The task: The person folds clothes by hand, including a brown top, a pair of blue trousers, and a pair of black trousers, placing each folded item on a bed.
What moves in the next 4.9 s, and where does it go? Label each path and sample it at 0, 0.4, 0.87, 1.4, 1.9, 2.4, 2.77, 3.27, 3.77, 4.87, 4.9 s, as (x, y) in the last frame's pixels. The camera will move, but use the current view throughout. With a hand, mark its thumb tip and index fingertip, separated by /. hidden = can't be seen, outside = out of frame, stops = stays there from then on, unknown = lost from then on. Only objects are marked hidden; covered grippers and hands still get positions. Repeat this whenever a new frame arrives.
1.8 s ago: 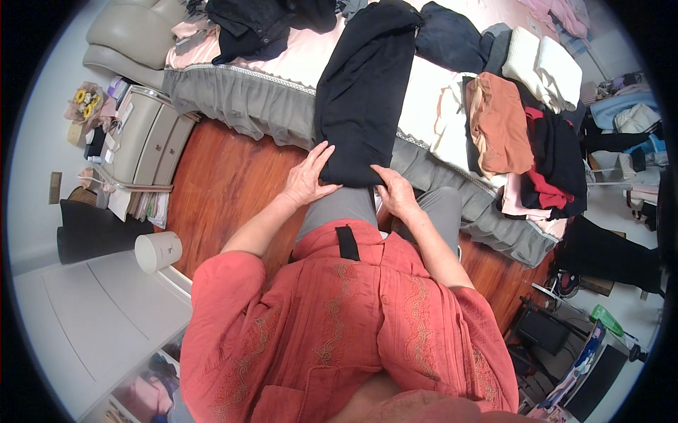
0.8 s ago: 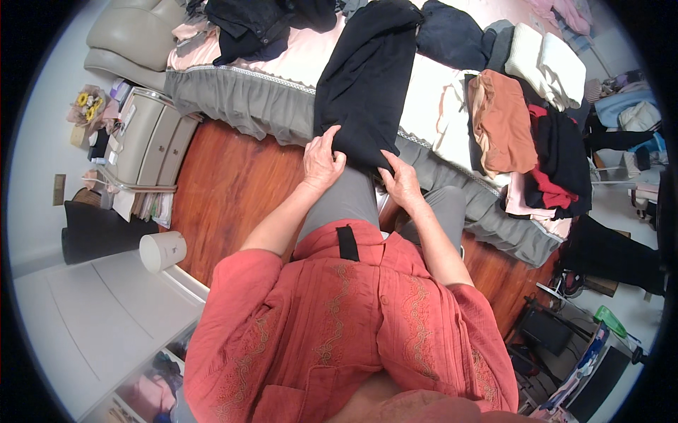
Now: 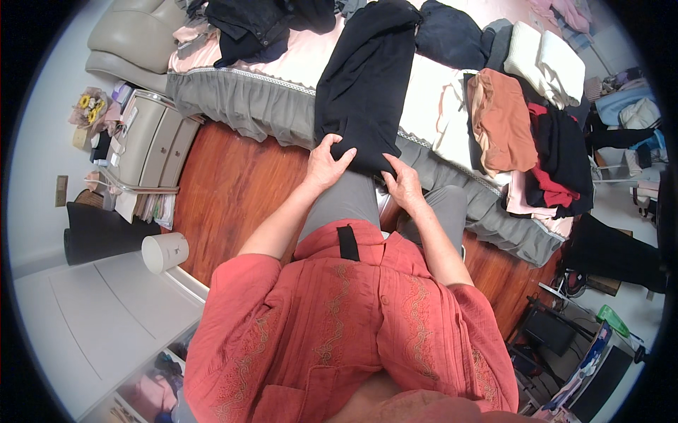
black fleece-lined trousers: (363, 85) (364, 84) (364, 85) (363, 88) (365, 91) (364, 99) (364, 110) (363, 104) (376, 103) (364, 117) (363, 117)
left hand: (354, 151)/(340, 140) (345, 150)/(334, 140) (339, 141)/(336, 140) (336, 134)/(341, 137) (341, 141)/(344, 142) (334, 190)/(342, 177) (337, 224)/(338, 168) (336, 175)/(336, 162) (315, 141)/(324, 121) (329, 218)/(342, 217) (326, 199)/(339, 195)
right hand: (384, 173)/(385, 155) (381, 173)/(383, 154) (384, 169)/(389, 149) (392, 160)/(397, 142) (393, 156)/(393, 150) (389, 200)/(386, 182) (378, 223)/(378, 194) (381, 207)/(385, 174) (398, 214)/(404, 202) (370, 224)/(368, 205) (369, 225)/(366, 211)

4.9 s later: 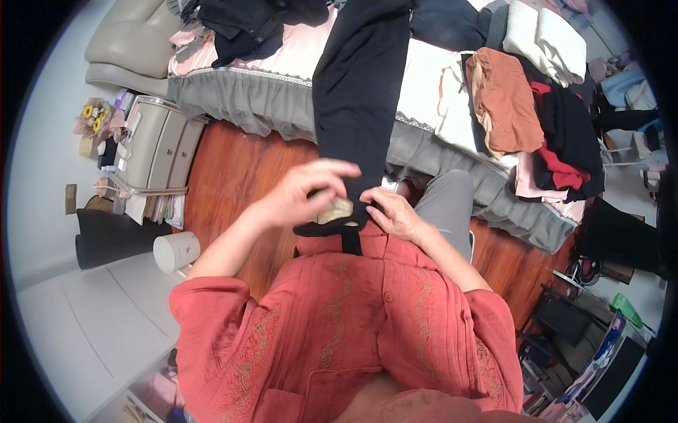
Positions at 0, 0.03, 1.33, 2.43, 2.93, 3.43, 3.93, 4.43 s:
left hand: (326, 205)/(339, 204) (323, 187)/(335, 181) (315, 155)/(320, 146) (336, 158)/(337, 170) (333, 143)/(338, 153) (331, 186)/(319, 155) (311, 128)/(313, 125) (375, 77)/(365, 48)
right hand: (372, 211)/(368, 191) (370, 212)/(366, 198) (374, 205)/(369, 183) (392, 166)/(387, 173) (386, 159)/(397, 138) (382, 199)/(378, 162) (380, 202)/(362, 176) (378, 214)/(361, 195)

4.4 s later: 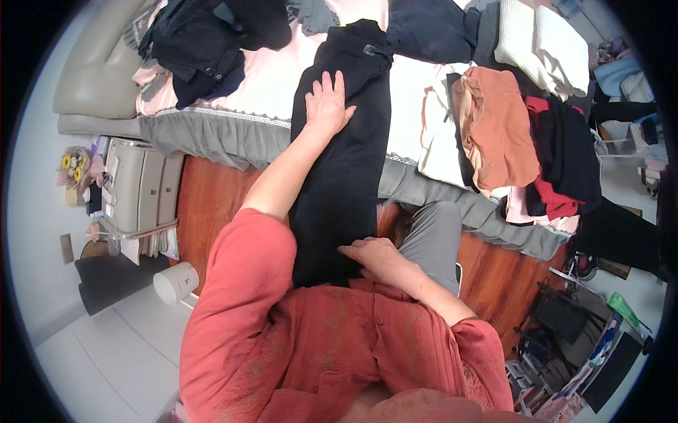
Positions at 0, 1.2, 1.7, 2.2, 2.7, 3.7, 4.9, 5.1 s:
black fleece-lined trousers: (341, 153) (315, 156) (327, 151) (332, 141) (333, 147) (310, 135) (333, 143) (334, 154)
left hand: (351, 107)/(336, 74) (317, 231)/(325, 212) (299, 218)/(320, 209) (314, 194)/(321, 192) (306, 197)/(310, 202) (254, 170)/(271, 156) (290, 124)/(283, 132) (293, 131)/(277, 141)
right hand: (361, 267)/(342, 249) (365, 269)/(343, 251) (372, 200)/(366, 182) (379, 174)/(376, 167) (369, 187)/(385, 169) (359, 154)/(349, 129) (371, 137)/(376, 139) (368, 154)/(367, 151)

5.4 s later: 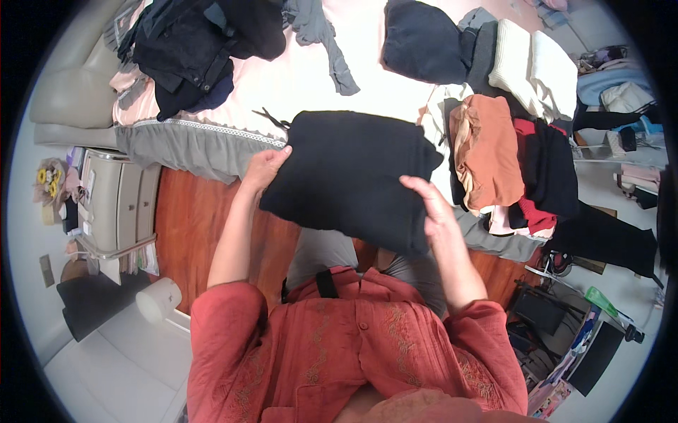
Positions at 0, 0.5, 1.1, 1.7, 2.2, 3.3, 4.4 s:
black fleece-lined trousers: (352, 178) (482, 25) (457, 36) stops
grey long-sleeved top: (314, 26) (314, 26) (314, 26) (326, 36) (341, 112) (338, 221) (316, 184)
left hand: (290, 150)/(289, 163) (325, 156)/(328, 162) (318, 119)/(318, 125) (358, 110)/(355, 124) (390, 260)/(368, 260) (316, 193)/(335, 194) (261, 179)/(268, 156)
right hand: (406, 179)/(397, 174) (533, 45)/(521, 41) (394, 115)/(398, 114) (384, 143)/(381, 155) (349, 150)/(348, 151) (344, 292)/(333, 290) (356, 208)/(356, 187)

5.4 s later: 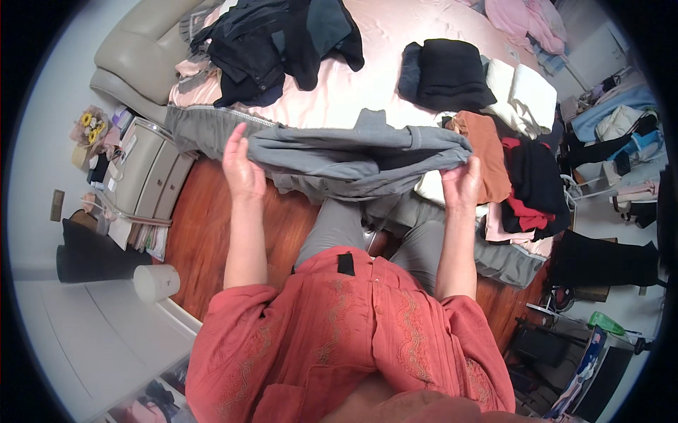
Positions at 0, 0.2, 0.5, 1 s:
grey long-sleeved top: (355, 159) (349, 154) (364, 133) (411, 160)
left hand: (246, 138)/(246, 122) (223, 123)/(223, 106) (205, 89)/(208, 71) (298, 153)/(298, 106)
right hand: (468, 152)/(458, 139) (479, 146)/(466, 132) (529, 147)/(513, 127) (579, 154)/(570, 133)

